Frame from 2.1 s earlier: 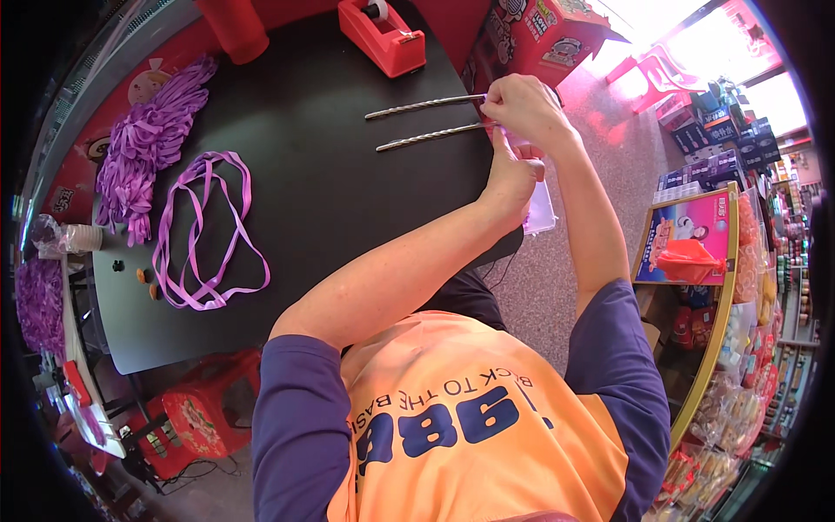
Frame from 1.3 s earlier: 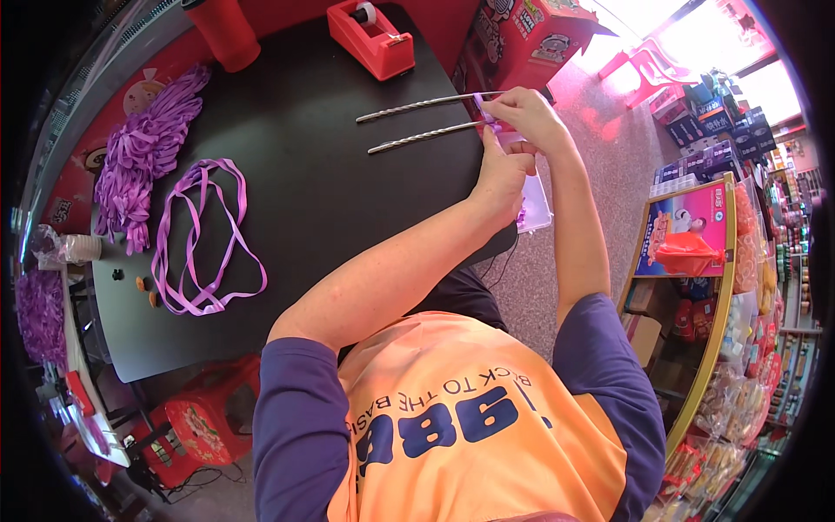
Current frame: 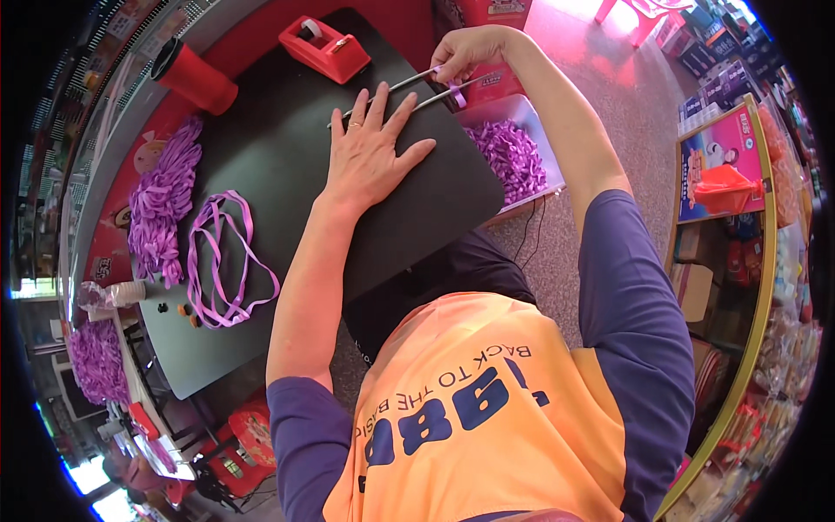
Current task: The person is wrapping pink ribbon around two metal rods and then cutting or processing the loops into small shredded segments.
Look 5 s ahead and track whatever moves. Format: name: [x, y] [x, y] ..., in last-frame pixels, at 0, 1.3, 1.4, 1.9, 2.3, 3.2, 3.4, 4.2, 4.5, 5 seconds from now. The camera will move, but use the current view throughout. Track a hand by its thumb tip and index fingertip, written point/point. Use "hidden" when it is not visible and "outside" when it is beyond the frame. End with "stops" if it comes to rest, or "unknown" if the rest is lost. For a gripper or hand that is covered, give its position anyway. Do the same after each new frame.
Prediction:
pink-purple ribbon loop: [227, 261] [227, 261] [227, 261] [227, 261] [227, 252] [320, 377] [542, 357] [458, 82] [452, 75] [446, 90]
left hand: [430, 143]/[412, 95] [448, 150]/[441, 109] [447, 149]/[440, 110] [453, 128]/[457, 99] [449, 125]/[448, 103] [442, 136]/[441, 113] [437, 143]/[433, 122] [401, 98]/[401, 82] [423, 66]/[423, 59] [429, 60]/[424, 56]
right hand: [436, 82]/[444, 84] [377, 64]/[362, 58] [330, 104]/[318, 99] [213, 188]/[212, 182] [216, 184]/[213, 180] [340, 420]/[350, 429] [532, 271]/[517, 280] [475, 65]/[472, 60] [475, 67]/[470, 65] [456, 88]/[449, 83]

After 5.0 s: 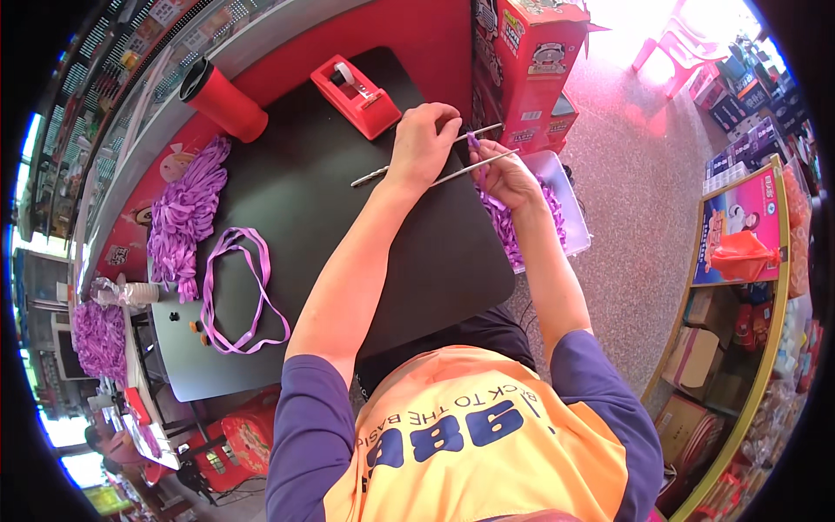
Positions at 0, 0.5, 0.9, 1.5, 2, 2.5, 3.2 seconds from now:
pink-purple ribbon loop: [475, 151] [471, 147] [465, 151] [469, 152] [471, 176] [471, 183] [466, 183]
left hand: [460, 121]/[455, 114] [465, 136]/[464, 132] [465, 136]/[462, 131] [464, 138]/[461, 134] stops
right hand: [484, 148]/[479, 141] [480, 148]/[473, 142] [464, 150]/[458, 143] [464, 155]/[456, 148] [484, 205]/[483, 202] [474, 220]/[473, 220] [475, 229]/[478, 224]

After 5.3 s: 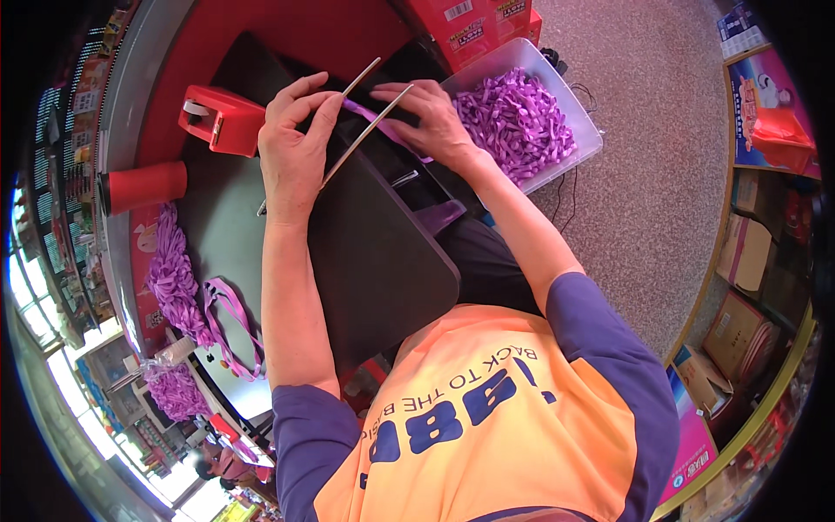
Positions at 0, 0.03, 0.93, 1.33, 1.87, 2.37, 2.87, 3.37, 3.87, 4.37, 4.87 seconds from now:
pink-purple ribbon loop: [384, 127] [384, 125] [399, 121] [402, 121] [395, 117] [392, 116] [394, 121] [392, 123] [396, 127] [462, 172] [471, 184]
right hand: [396, 120]/[387, 92] [386, 120]/[375, 91] [450, 134]/[449, 133] [436, 123]/[434, 129] [446, 136]/[450, 124] [444, 139]/[441, 130] [447, 147]/[437, 145] [449, 149]/[439, 148] [452, 168]/[448, 158] [562, 272]/[554, 263] [622, 468]/[573, 362]

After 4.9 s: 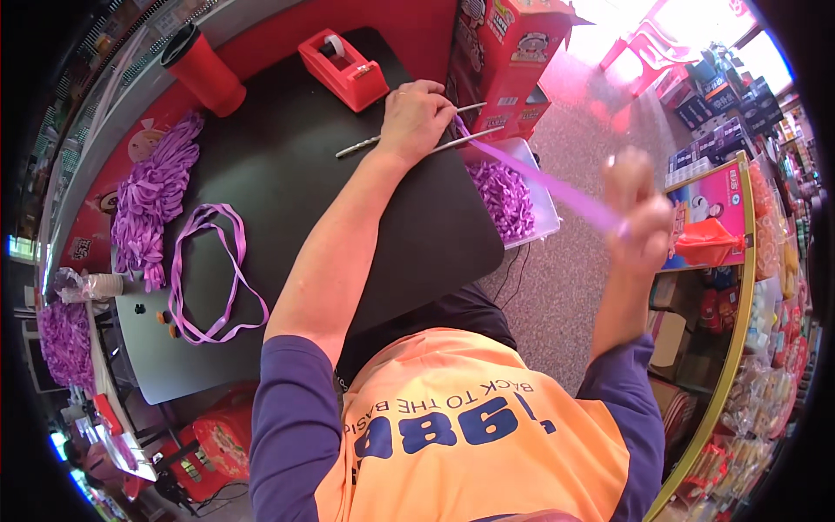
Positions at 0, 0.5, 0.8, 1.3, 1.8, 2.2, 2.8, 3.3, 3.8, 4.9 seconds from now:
pink-purple ribbon loop: [541, 180] [433, 64] [438, 99] [468, 143] [487, 162] [473, 107] [464, 131] [464, 127] [460, 120] [469, 121]
left hand: [451, 110]/[448, 108] [446, 125]/[447, 115] [442, 124]/[442, 113] [449, 124]/[453, 113] [445, 121]/[450, 109] [447, 121]/[445, 114] [445, 122]/[443, 113] [446, 115]/[449, 100] [474, 119]/[511, 132] [485, 124]/[507, 115]
right hand: [663, 255]/[617, 237] outside/[400, 2] [418, 30]/[401, 54] [486, 190]/[471, 196] [576, 205]/[526, 215] [528, 35]/[469, 55] [479, 123]/[458, 142] [505, 114]/[478, 145] [504, 98]/[478, 135] [360, 46]/[370, 56]

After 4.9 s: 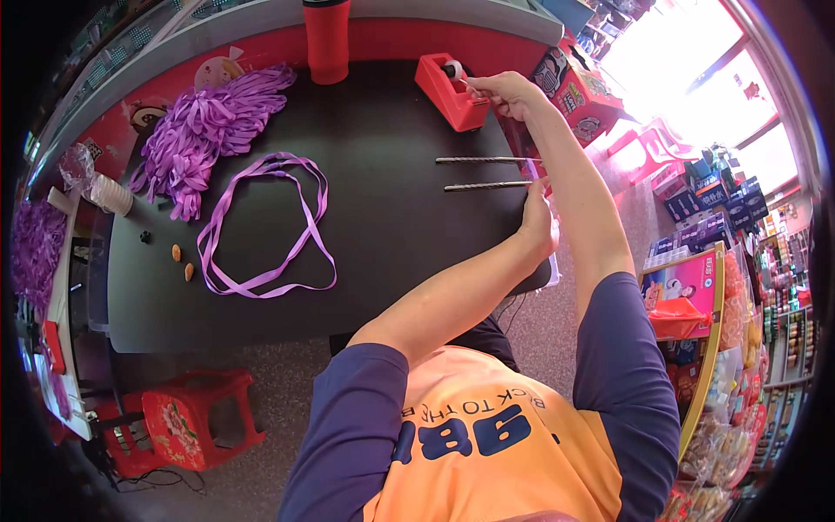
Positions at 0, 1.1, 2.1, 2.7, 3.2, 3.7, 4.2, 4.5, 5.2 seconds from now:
small piece of clear tape: [467, 84] [484, 116] [575, 185] [567, 166] [530, 164] hidden hidden hidden hidden
left hand: [547, 177]/[562, 175] [549, 180]/[562, 181] [563, 194]/[551, 183] [564, 202]/[544, 180] [567, 212]/[546, 184] [567, 212]/[545, 181] [563, 215]/[549, 186] [562, 216]/[542, 183] [560, 216]/[548, 187]
right hand: [469, 81]/[473, 92] [487, 109]/[492, 123] [582, 183]/[569, 185] [581, 171]/[574, 168] [531, 165]/[531, 170] [528, 170]/[535, 168] [523, 186]/[509, 172] [530, 183]/[515, 167] [531, 167]/[526, 171]

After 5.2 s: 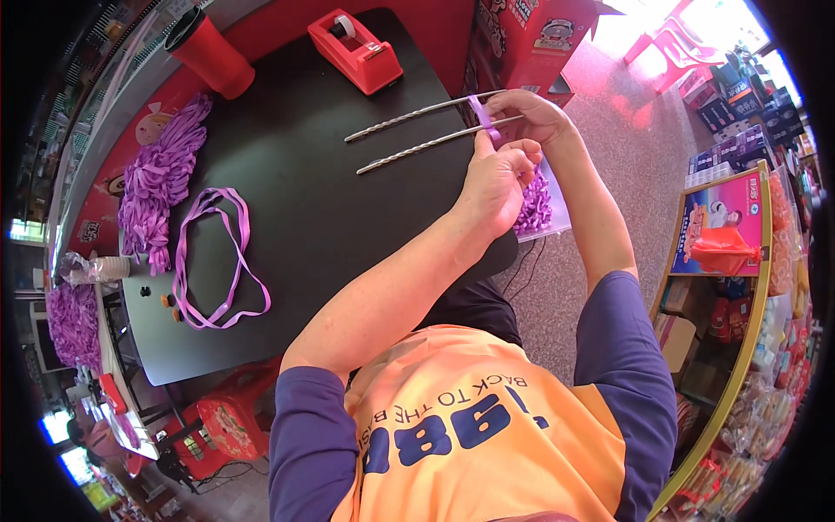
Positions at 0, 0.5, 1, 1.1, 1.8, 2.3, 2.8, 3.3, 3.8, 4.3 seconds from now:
left hand: [530, 163]/[512, 125] [530, 170]/[514, 125] [476, 121]/[513, 121] [476, 121]/[514, 119] [476, 121]/[513, 117] [474, 119]/[510, 113] [478, 118]/[502, 112] [474, 120]/[500, 114] [485, 128]/[507, 119] [529, 170]/[495, 114]
right hand: [492, 102]/[487, 108] [518, 100]/[508, 109] [500, 143]/[504, 132] [498, 143]/[502, 131] [496, 144]/[498, 136] [495, 144]/[496, 137] [498, 99]/[497, 111] [483, 111]/[474, 116] [473, 119]/[462, 124] [495, 98]/[506, 97]

